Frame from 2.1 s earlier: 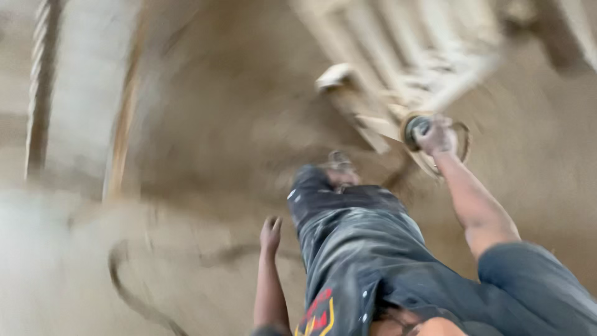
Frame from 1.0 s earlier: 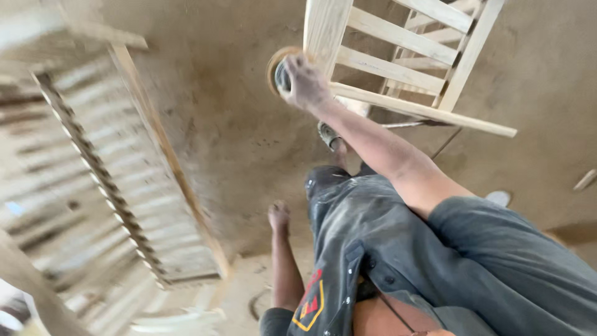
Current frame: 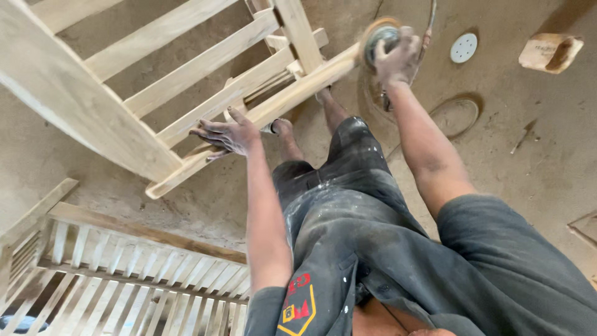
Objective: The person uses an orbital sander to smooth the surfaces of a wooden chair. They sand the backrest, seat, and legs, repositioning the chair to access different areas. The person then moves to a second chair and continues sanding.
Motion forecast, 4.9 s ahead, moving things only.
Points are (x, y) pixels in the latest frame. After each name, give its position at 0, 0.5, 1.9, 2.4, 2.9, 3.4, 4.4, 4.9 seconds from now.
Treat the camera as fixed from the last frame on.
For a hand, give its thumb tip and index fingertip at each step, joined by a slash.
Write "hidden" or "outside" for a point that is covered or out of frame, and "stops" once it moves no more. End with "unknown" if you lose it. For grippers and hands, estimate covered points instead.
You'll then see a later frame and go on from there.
corded orbital sander: (383, 45) (330, 83) (371, 26) (345, 42) (301, 75) (327, 55) (220, 114) (227, 108)
left hand: (221, 102)/(185, 117) (220, 105)/(187, 110) (223, 103)/(194, 113) (222, 102)/(193, 109) (220, 102)/(188, 106) (219, 100)/(182, 105) (95, 164)/(89, 168) (97, 160)/(108, 157)
right hand: (380, 31)/(403, 16) (324, 99)/(327, 80) (360, 15)/(368, 11) (333, 35)/(341, 30) (290, 71)/(299, 66) (311, 52)/(319, 44) (203, 119)/(218, 107) (214, 117)/(225, 99)

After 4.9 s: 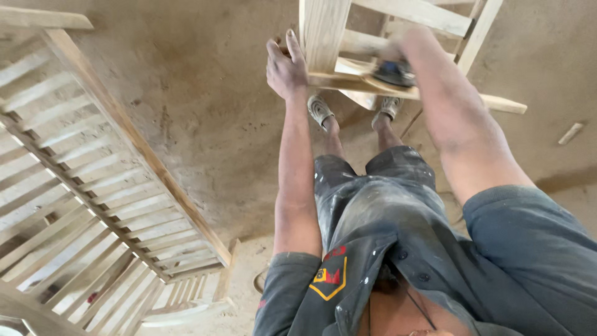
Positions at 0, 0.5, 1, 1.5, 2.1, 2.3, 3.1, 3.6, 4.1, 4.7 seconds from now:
corded orbital sander: (393, 73) (352, 88) (379, 90) (508, 116) (435, 110) (501, 112) (495, 107) (484, 84) (483, 95) (455, 91)
left hand: (288, 19)/(273, 27) (288, 16)/(292, 28) (284, 29)/(286, 42) (274, 37)/(246, 32) (379, 97)/(348, 65) (372, 104)/(348, 70) (373, 108)/(349, 70) (377, 94)/(350, 64) (389, 87)/(359, 61) (393, 90)/(366, 62)
right hand: (379, 72)/(391, 65) (350, 94)/(363, 75) (376, 105)/(388, 98) (506, 103)/(530, 109) (425, 122)/(445, 107) (485, 116)/(517, 103) (490, 116)/(504, 91) (475, 86)/(470, 75) (471, 98)/(490, 78) (446, 93)/(460, 72)

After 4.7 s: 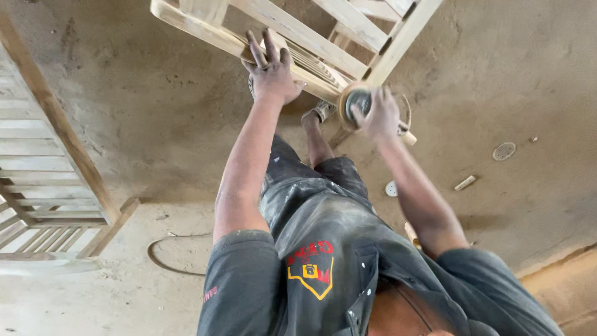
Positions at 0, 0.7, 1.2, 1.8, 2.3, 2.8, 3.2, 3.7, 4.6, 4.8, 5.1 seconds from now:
corded orbital sander: (359, 106) (337, 84) (316, 65) (273, 50) (206, 28) (384, 115) (416, 143) (357, 106) (409, 136) (396, 129) (346, 107)
left hand: (302, 83)/(283, 43) (315, 74)/(299, 39) (250, 119)/(244, 105) (196, 91)/(189, 85) (207, 92)/(205, 88) (279, 61)/(277, 43) (277, 51)/(272, 51) (271, 13)/(265, 20) (277, 40)/(272, 36) (276, 39)/(272, 34) (273, 34)/(271, 27)
right hand: (351, 106)/(368, 89) (333, 76)/(349, 67) (307, 53)/(321, 51) (269, 47)/(282, 34) (196, 48)/(209, 28) (383, 114)/(398, 104) (418, 141)/(433, 144) (353, 102)/(364, 113) (407, 138)/(410, 144) (396, 130)/(399, 135) (338, 102)/(350, 113)

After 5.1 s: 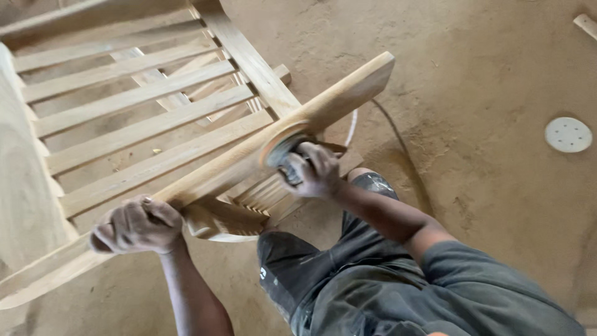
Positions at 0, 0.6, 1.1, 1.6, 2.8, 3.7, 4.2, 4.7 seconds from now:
corded orbital sander: (290, 154) (385, 83) (337, 116) (261, 167) (241, 169) (241, 183) (353, 112) (332, 92)
left hand: (141, 200)/(149, 203) (144, 199)/(149, 198) (151, 194)/(150, 197) (226, 221)/(174, 218) (292, 193)/(247, 186) (288, 197)/(246, 188) (282, 208)/(267, 199) (214, 193)/(184, 194)
right hand: (283, 164)/(295, 148) (385, 84)/(401, 80) (334, 126)/(351, 120) (256, 176)/(262, 165) (252, 194)/(243, 178) (248, 197)/(249, 181) (340, 124)/(366, 104) (318, 109)/(349, 87)

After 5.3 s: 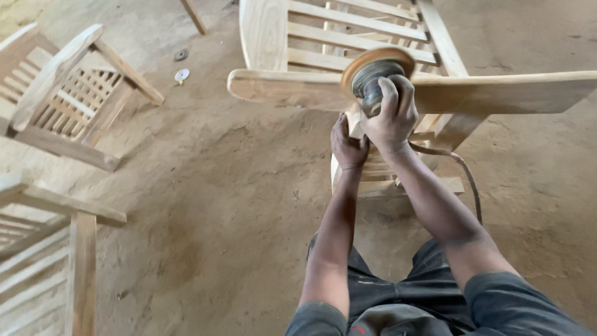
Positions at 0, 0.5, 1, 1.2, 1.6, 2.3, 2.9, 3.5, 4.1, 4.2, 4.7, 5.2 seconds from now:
corded orbital sander: (378, 80) (291, 91) (233, 91) (280, 99) (308, 110) (322, 111) (337, 87) (247, 93) (236, 57) (246, 55) (239, 71) (283, 91)
left hand: (367, 131)/(346, 114) (309, 125)/(276, 119) (244, 93)/(216, 104) (291, 102)/(260, 103) (312, 113)/(283, 112) (326, 117)/(299, 119) (347, 93)/(328, 90) (258, 93)/(233, 100) (235, 53)/(217, 19) (244, 45)/(234, 14) (247, 68)/(226, 52) (296, 100)/(277, 90)
right hand: (363, 96)/(380, 83) (288, 124)/(276, 105) (356, 81)/(356, 50) (432, 69)/(442, 66) (437, 67)/(448, 69) (444, 64)/(449, 70) (437, 68)/(438, 77) (430, 65)/(431, 72) (429, 66)/(428, 74) (430, 65)/(429, 77) (428, 61)/(434, 66) (431, 64)/(433, 72)

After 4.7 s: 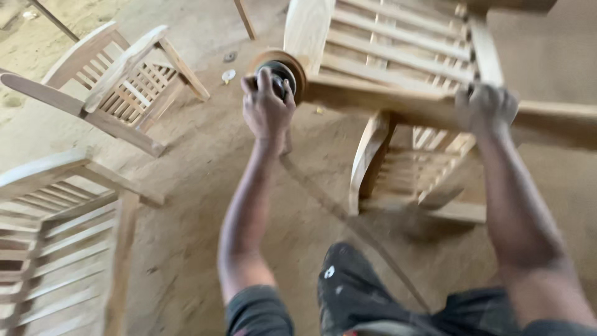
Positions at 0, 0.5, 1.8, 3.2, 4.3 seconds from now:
corded orbital sander: (278, 79) (317, 101) (355, 89) (394, 79) (432, 117)
left hand: (284, 79)/(267, 64) (325, 112)/(308, 101) (362, 109)/(367, 88) (401, 68)/(393, 52) (440, 126)/(426, 119)
right hand: (465, 84)/(471, 90) (468, 87)/(470, 95) (456, 86)/(459, 101) (452, 79)/(454, 100) (410, 159)/(443, 135)

